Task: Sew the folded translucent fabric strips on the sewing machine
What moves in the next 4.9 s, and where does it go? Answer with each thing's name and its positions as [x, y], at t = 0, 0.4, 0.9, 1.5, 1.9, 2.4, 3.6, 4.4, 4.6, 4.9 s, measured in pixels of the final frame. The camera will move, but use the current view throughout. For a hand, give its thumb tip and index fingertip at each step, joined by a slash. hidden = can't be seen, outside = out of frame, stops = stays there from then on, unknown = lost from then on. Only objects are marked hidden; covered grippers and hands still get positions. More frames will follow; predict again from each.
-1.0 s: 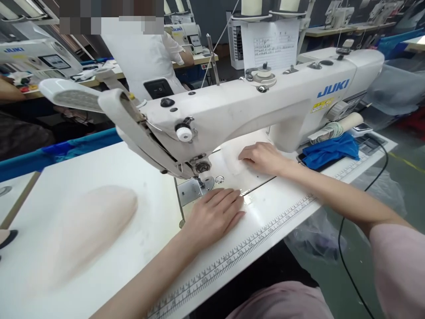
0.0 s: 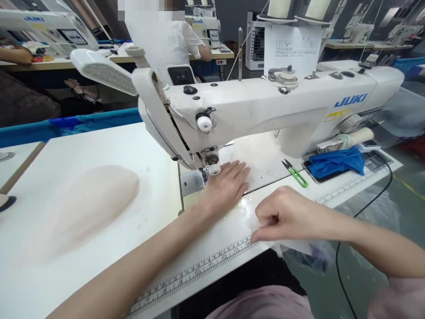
translucent fabric piece: [282, 241] [235, 261] [187, 256] [200, 241] [200, 244] [195, 228] [194, 233] [195, 236] [198, 239] [204, 222]
left hand: [247, 182]/[248, 172] [229, 251]/[221, 245] [202, 216]/[199, 234] [192, 212]/[194, 234] [201, 216]/[193, 217] [198, 206]/[192, 211] [198, 208]/[192, 211] [199, 213]/[201, 210] [203, 214]/[206, 218] [200, 206]/[200, 196]
right hand: [253, 239]/[284, 229] [194, 245]/[238, 231] [192, 239]/[204, 224] [202, 212]/[195, 196] [200, 213]/[201, 216] [209, 205]/[204, 202] [213, 208]/[202, 206] [212, 217]/[217, 220] [209, 214]/[211, 214] [211, 192]/[209, 196]

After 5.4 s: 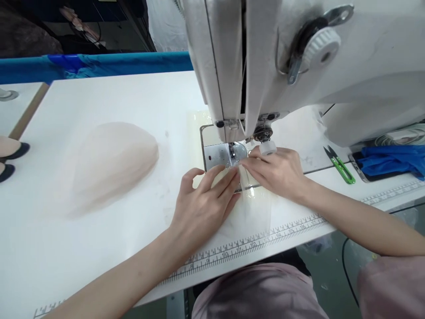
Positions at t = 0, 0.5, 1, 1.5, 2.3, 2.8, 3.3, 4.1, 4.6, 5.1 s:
translucent fabric piece: [244, 195] [244, 186] [243, 184] [242, 183] [240, 182] [238, 166] [239, 179] [236, 165] [236, 168] [235, 169]
left hand: [236, 187]/[241, 176] [234, 183]/[244, 166] [234, 181]/[241, 164] [232, 178]/[240, 161] [225, 193]/[224, 196] [238, 171]/[218, 187] [234, 195]/[243, 187] [230, 179]/[240, 168] [225, 176]/[232, 172] [231, 179]/[240, 171]
right hand: [248, 161]/[243, 162] [245, 164]/[245, 162] [245, 162]/[244, 160] [246, 160]/[241, 154] [260, 182]/[262, 188] [251, 161]/[244, 161] [253, 180]/[251, 187] [249, 163]/[243, 169] [247, 166]/[240, 171] [251, 170]/[245, 176]

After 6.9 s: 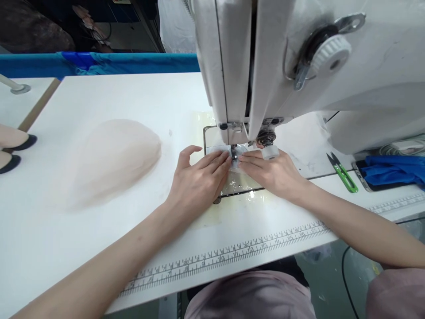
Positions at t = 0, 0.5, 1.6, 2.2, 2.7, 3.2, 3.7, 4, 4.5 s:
translucent fabric piece: [234, 161] [233, 159] [238, 171] [236, 172] [237, 174] [236, 175] [235, 175] [231, 164] [230, 161]
left hand: [226, 169]/[236, 161] [231, 173]/[229, 159] [235, 185]/[242, 167] [237, 184]/[240, 166] [234, 199]/[243, 180] [227, 190]/[238, 174] [220, 184]/[236, 169] [232, 167]/[233, 162] [229, 162]/[230, 169]
right hand: [249, 163]/[244, 166] [253, 163]/[241, 164] [249, 169]/[243, 163] [248, 169]/[242, 162] [247, 179]/[243, 178] [248, 180]/[245, 186] [248, 174]/[242, 180] [243, 154]/[245, 158] [241, 151]/[247, 158]

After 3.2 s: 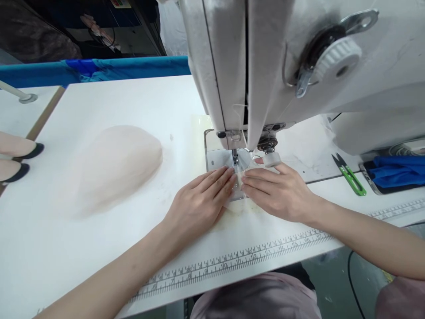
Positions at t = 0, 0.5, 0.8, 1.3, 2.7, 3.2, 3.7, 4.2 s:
translucent fabric piece: [238, 180] [237, 180] [233, 169] [232, 166] [232, 166] [243, 177] [240, 180] [239, 180]
left hand: [229, 196]/[241, 179] [222, 190]/[238, 174] [234, 172]/[235, 166] [230, 166]/[232, 173] [232, 167]/[231, 174] [232, 183]/[243, 179] [225, 195]/[246, 180] [227, 193]/[244, 179]
right hand: [250, 185]/[247, 190] [250, 180]/[244, 186] [244, 159]/[247, 163] [243, 156]/[249, 162] [244, 156]/[244, 158] [251, 185]/[250, 191] [250, 188]/[247, 192] [251, 187]/[246, 190]

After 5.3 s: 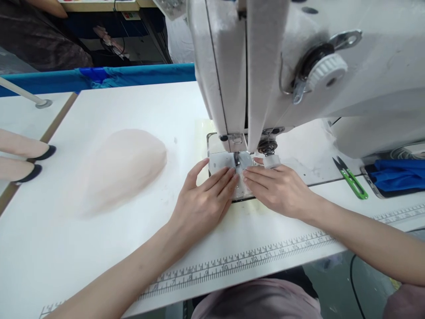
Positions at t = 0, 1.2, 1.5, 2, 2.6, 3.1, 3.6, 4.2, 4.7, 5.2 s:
translucent fabric piece: [238, 172] [236, 165] [236, 164] [235, 161] [234, 157] [222, 185] [211, 215] [232, 219] [236, 225] [234, 227]
left hand: [232, 189]/[241, 176] [233, 186]/[240, 172] [234, 188]/[239, 172] [235, 182]/[240, 166] [231, 178]/[233, 158] [219, 183]/[215, 170] [207, 183]/[202, 187] [227, 195]/[228, 198] [226, 196]/[223, 207] [226, 200]/[230, 204]
right hand: [253, 181]/[245, 182] [256, 174]/[243, 172] [257, 173]/[244, 172] [257, 170]/[245, 167] [262, 167]/[251, 167] [250, 184]/[243, 182] [249, 188]/[236, 173] [240, 194]/[240, 188] [246, 194]/[242, 195] [246, 196]/[243, 195]

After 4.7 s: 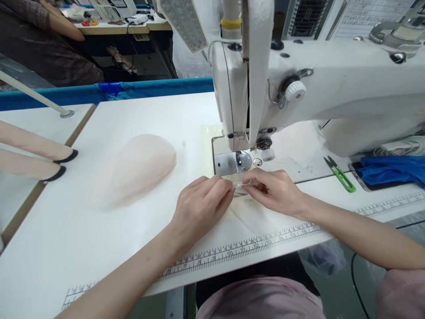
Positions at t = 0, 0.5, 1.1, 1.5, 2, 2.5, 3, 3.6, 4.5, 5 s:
left hand: [231, 187]/[228, 196] [231, 190]/[234, 193] [229, 190]/[236, 190] [230, 191]/[236, 191] [231, 192]/[236, 193] [231, 191]/[237, 192] [232, 191]/[236, 192] [234, 192]/[235, 195] stops
right hand: [247, 186]/[244, 187] [248, 187]/[245, 186] [251, 186]/[243, 184] [249, 188]/[243, 184] [251, 189]/[243, 186] [249, 190]/[244, 186] [248, 190]/[242, 186] [254, 186]/[242, 189] [251, 188]/[249, 191] [251, 187]/[250, 192]

